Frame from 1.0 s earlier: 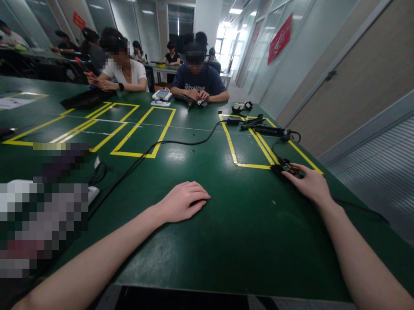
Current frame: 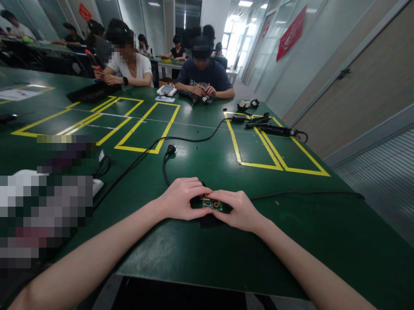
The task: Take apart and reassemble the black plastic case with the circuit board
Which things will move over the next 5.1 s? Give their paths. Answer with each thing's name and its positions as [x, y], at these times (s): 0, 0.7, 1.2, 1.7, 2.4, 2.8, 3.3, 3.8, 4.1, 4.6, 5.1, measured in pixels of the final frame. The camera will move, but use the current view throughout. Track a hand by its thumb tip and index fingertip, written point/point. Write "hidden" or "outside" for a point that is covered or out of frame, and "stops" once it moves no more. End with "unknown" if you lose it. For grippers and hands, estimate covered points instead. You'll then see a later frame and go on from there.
green circuit board with power cord: [211, 204] [211, 201] [211, 200] [209, 198] [206, 197] [204, 199] [205, 203] [207, 211] [204, 200] stops
black plastic case base: [209, 220] [209, 218] [209, 218] [209, 218] [209, 218] [209, 218] [209, 218] [209, 218] [206, 206] stops
left hand: [213, 210]/[212, 197] [207, 215]/[217, 183] [208, 210]/[218, 187] [201, 196]/[204, 190] [190, 197]/[190, 196] [189, 195]/[188, 196] [187, 200]/[182, 198] [190, 208]/[183, 206] [189, 198]/[183, 199] [190, 187]/[184, 194] [194, 187]/[187, 193]
right hand: [211, 209]/[204, 200] [210, 205]/[206, 196] [210, 206]/[207, 197] [216, 200]/[214, 192] [219, 194]/[220, 198] [216, 195]/[216, 199] [217, 197]/[217, 203] [217, 204]/[219, 212] [216, 197]/[218, 202] stops

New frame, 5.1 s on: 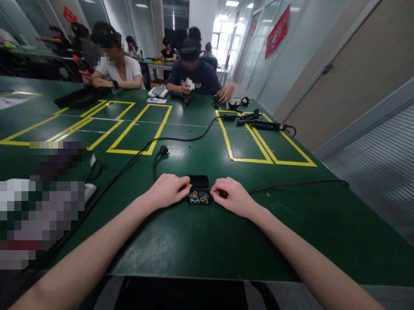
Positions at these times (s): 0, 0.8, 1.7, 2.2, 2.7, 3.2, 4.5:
black plastic case lid: [199, 181] [199, 179] [202, 185] [201, 186] [199, 185] [198, 195] [198, 191]
left hand: [189, 185]/[182, 192] [191, 185]/[191, 189] [189, 187]/[198, 174] [187, 187]/[194, 181] [186, 179]/[192, 183] [185, 168]/[190, 185] [199, 199]/[198, 192]
right hand: [212, 193]/[215, 198] [213, 187]/[210, 183] [211, 192]/[208, 181] [211, 192]/[205, 183] [210, 190]/[203, 182] [210, 189]/[205, 190] [203, 201]/[197, 191]

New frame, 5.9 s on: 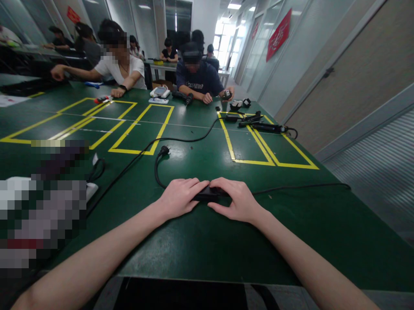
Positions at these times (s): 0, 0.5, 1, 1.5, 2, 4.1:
black plastic case base: [208, 199] [209, 201] [208, 198] [213, 192] [257, 154] hidden
black plastic case lid: [208, 193] [210, 195] [208, 193] [213, 187] [259, 149] hidden
left hand: [199, 197]/[208, 184] [198, 195]/[211, 178] [213, 203]/[201, 193] [206, 195]/[202, 184] [204, 192]/[213, 181] [203, 198]/[207, 195]
right hand: [209, 201]/[209, 190] [208, 200]/[205, 194] [209, 201]/[206, 190] [213, 197]/[212, 185] [260, 152]/[257, 158] unknown

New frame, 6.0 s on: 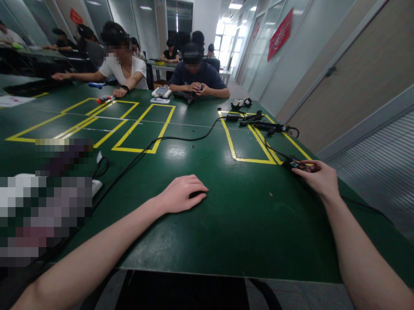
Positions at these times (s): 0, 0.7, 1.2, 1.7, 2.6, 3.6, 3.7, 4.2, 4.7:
green circuit board with power cord: [301, 166] [262, 179] [230, 189] [213, 201] [210, 184] [210, 189] [209, 188] [207, 187] [206, 185]
black plastic case base: [289, 166] hidden hidden [207, 215] [208, 201] stops
left hand: [205, 195]/[208, 195] [205, 195]/[208, 195] [207, 193]/[210, 188] [199, 209]/[211, 190] [195, 179]/[201, 178] [199, 186]/[196, 184] [198, 186]/[198, 180] stops

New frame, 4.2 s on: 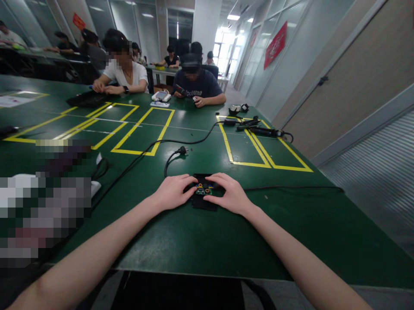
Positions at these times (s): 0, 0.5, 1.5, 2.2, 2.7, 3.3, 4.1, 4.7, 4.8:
green circuit board with power cord: [204, 189] [204, 187] [205, 183] [206, 198] stops
left hand: [195, 188]/[197, 184] [195, 186]/[196, 182] [191, 183]/[192, 181] [190, 192]/[187, 196] [193, 188]/[188, 194] [195, 187]/[191, 193] [197, 185]/[199, 178] stops
right hand: [204, 197]/[204, 180] [208, 191]/[206, 183] [219, 185]/[219, 185] [218, 194]/[222, 197] [217, 190]/[222, 199] [213, 190]/[217, 196] [213, 184]/[208, 177] [215, 190]/[209, 177] [216, 190]/[209, 176]

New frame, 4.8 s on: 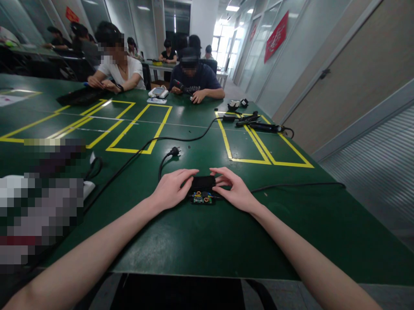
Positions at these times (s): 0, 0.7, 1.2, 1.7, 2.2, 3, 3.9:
black plastic case base: [202, 203] [202, 203] [202, 203] [204, 202] [205, 197] [206, 194] [216, 196]
black plastic case lid: [204, 183] [203, 185] [204, 195] [204, 196] [205, 191] [206, 189] [216, 189]
left hand: [192, 179]/[199, 174] [184, 169]/[193, 174] [185, 172]/[194, 177] [204, 211]/[203, 194] [197, 197]/[202, 187] [202, 197]/[206, 184] [204, 194]/[213, 186]
right hand: [214, 188]/[207, 174] [213, 190]/[209, 181] [218, 199]/[211, 197] [209, 208]/[207, 196] [206, 200]/[203, 190] [206, 198]/[201, 187] [209, 204]/[211, 191]

